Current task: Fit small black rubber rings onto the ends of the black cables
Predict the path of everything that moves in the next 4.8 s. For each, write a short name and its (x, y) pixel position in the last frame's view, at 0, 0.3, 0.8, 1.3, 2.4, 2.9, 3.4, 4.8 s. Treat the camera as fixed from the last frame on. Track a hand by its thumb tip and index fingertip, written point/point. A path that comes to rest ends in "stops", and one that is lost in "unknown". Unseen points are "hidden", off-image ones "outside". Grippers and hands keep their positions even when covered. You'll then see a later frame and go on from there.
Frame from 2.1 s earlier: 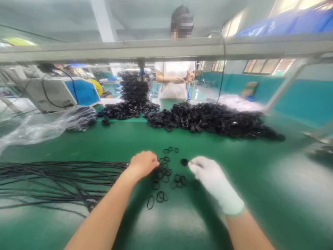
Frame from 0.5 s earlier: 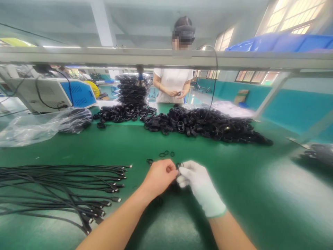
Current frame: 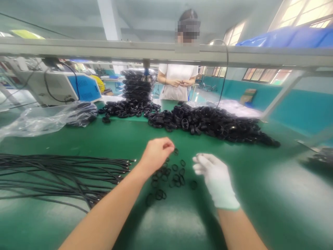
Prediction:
black cable: hidden hidden hidden hidden hidden (72, 226) (74, 184) (149, 216)
left hand: (173, 149)/(175, 150) (169, 144)/(171, 144) (136, 189)/(138, 191) (124, 245)/outside (65, 238)/(61, 238) (61, 210)/(63, 208) (44, 170)/(60, 171) (129, 245)/outside
right hand: (198, 156)/(196, 156) (192, 157)/(190, 155) (205, 157)/(202, 152) (197, 160)/(194, 154) (107, 221)/(108, 207) unknown

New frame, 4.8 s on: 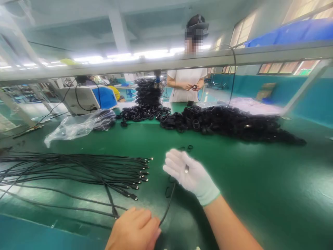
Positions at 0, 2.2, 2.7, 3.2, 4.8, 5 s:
black cable: (169, 204) (161, 209) (158, 205) (152, 229) (155, 226) (153, 225)
left hand: (154, 226)/(155, 231) (153, 185)/(155, 192) (154, 211)/(150, 214) (149, 213)/(146, 209) (150, 206)/(147, 205) (149, 199)/(149, 200)
right hand: (181, 153)/(173, 153) (160, 200)/(151, 200) (149, 196)/(142, 193) (147, 216)/(140, 220) (149, 213)/(141, 222) (148, 213)/(139, 220)

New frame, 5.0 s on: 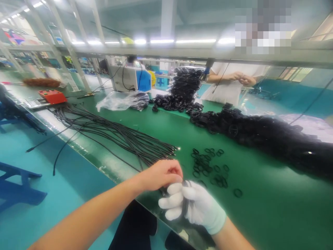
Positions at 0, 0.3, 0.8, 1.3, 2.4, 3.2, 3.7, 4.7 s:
black cable: (185, 203) (183, 191) (182, 196) (186, 206) (190, 195) (190, 184) (187, 187) (218, 173)
left hand: (181, 180)/(180, 181) (176, 181)/(179, 181) (177, 193)/(178, 188) (176, 197)/(187, 194) (181, 183)/(197, 187) (184, 176)/(185, 174) (182, 179)/(181, 176) (194, 173)/(195, 174)
right hand: (183, 191)/(171, 193) (181, 193)/(171, 201) (179, 215)/(168, 228) (181, 237)/outside (181, 214)/(175, 172) (187, 184)/(176, 178) (181, 189)/(174, 189) (217, 164)/(208, 163)

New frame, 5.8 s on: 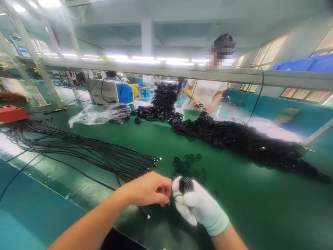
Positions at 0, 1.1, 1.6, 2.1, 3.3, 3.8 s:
black cable: (186, 185) (184, 195) (180, 185) (176, 191) (171, 180) (167, 185)
small black rubber ring: (175, 197) (176, 208) hidden hidden hidden hidden
left hand: (168, 203)/(169, 203) (167, 198)/(167, 208) (177, 185)/(184, 176) (165, 180)/(178, 177) (164, 178)/(168, 172) (162, 181)/(167, 178)
right hand: (183, 199)/(176, 191) (177, 212)/(172, 189) (177, 197)/(171, 190) (181, 175)/(171, 186) (171, 190)/(165, 178) (169, 194)/(163, 182)

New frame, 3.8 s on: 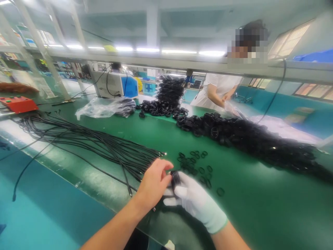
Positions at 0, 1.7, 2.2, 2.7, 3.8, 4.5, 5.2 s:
black cable: (175, 180) (255, 167) (245, 165) (240, 163) (244, 167) stops
black cable: hidden (160, 194) (172, 195) (170, 192) (183, 182) (192, 203) (200, 186)
left hand: (169, 176)/(174, 173) (147, 167)/(152, 171) (156, 176)/(158, 179) (160, 179)/(160, 182) (181, 171)/(183, 176) (175, 211)/(175, 215) unknown
right hand: (177, 189)/(170, 177) (230, 168)/(219, 164) (237, 159)/(237, 156) (236, 161)/(237, 158) (184, 191)/(164, 200) (209, 158)/(201, 155) (202, 168)/(197, 171)

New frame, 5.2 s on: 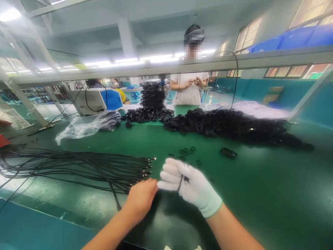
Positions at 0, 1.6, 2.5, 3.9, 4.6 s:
black cable: (180, 185) (172, 193) (165, 203) (163, 218) (152, 217)
right hand: (180, 167)/(177, 171) (171, 178)/(163, 174) (162, 186)/(153, 180) (159, 209)/(152, 214) (146, 240)/outside

